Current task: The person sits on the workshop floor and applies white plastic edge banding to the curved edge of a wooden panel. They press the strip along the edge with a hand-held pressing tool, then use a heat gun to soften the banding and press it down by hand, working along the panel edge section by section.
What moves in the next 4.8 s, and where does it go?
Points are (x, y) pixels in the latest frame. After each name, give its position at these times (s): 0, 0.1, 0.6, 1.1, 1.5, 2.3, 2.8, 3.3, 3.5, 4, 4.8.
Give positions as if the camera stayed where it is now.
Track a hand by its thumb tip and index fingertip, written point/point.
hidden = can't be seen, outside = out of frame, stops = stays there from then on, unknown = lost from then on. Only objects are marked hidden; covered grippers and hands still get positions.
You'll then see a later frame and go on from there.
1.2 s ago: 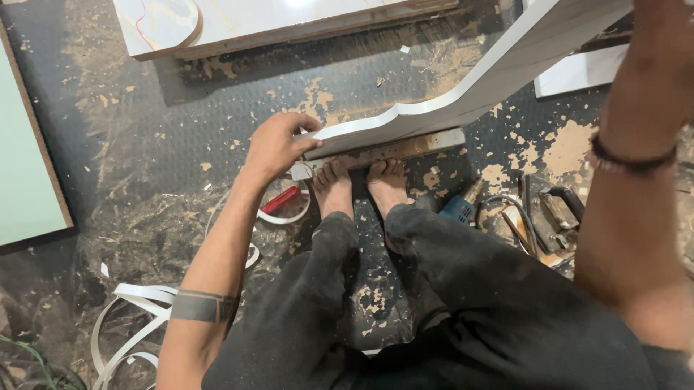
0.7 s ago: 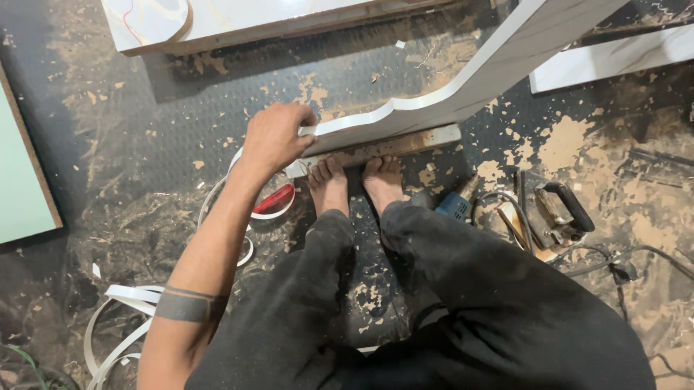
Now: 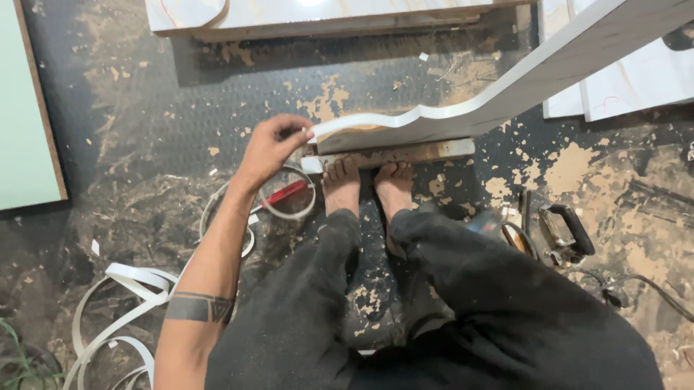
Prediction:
blue heat gun: (485, 222) (514, 226) (567, 76) (474, 79) (459, 84) (453, 82) (409, 48) (443, 63) (472, 78) (479, 78) (459, 88)
white edge banding strip: (325, 127) (324, 119) (330, 118) (353, 128) (352, 128) (347, 134) (347, 134) (347, 134) (347, 134) (323, 129) (339, 123)
left hand: (308, 136)/(309, 128) (310, 127)/(308, 117) (317, 122)/(309, 114) (346, 120)/(337, 112) (344, 116)/(336, 109) (343, 112)/(344, 99) (581, 146)/(573, 121) outside (339, 153)/(344, 136) (306, 133)/(304, 123) (335, 129)/(329, 118)
right hand: (391, 165)/(401, 153) (509, 230)/(502, 216) (600, 135)/(556, 143) (523, 104)/(489, 124) (501, 109)/(476, 117) (497, 109)/(466, 121) (481, 133)/(462, 121) (494, 154)/(474, 94) (537, 110)/(493, 99) (532, 110)/(489, 106) (503, 113)/(473, 99)

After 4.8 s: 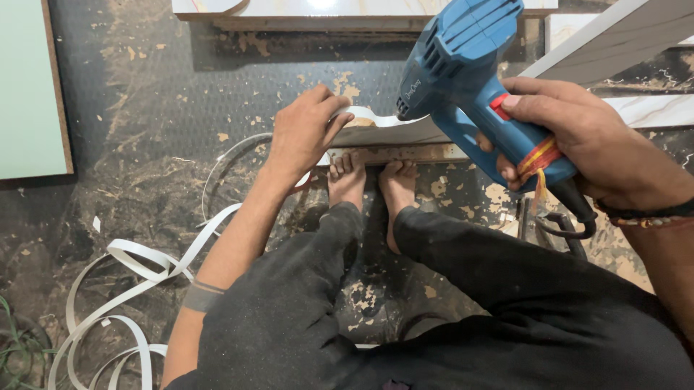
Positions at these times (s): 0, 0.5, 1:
blue heat gun: (473, 82) (457, 84) (446, 86)
white edge banding strip: (356, 110) (349, 112) (342, 115)
left hand: (351, 116)/(346, 105) (343, 118)/(336, 108) (333, 121)/(329, 110)
right hand: (512, 105)/(485, 94) (494, 106)/(464, 98) (487, 100)/(454, 99)

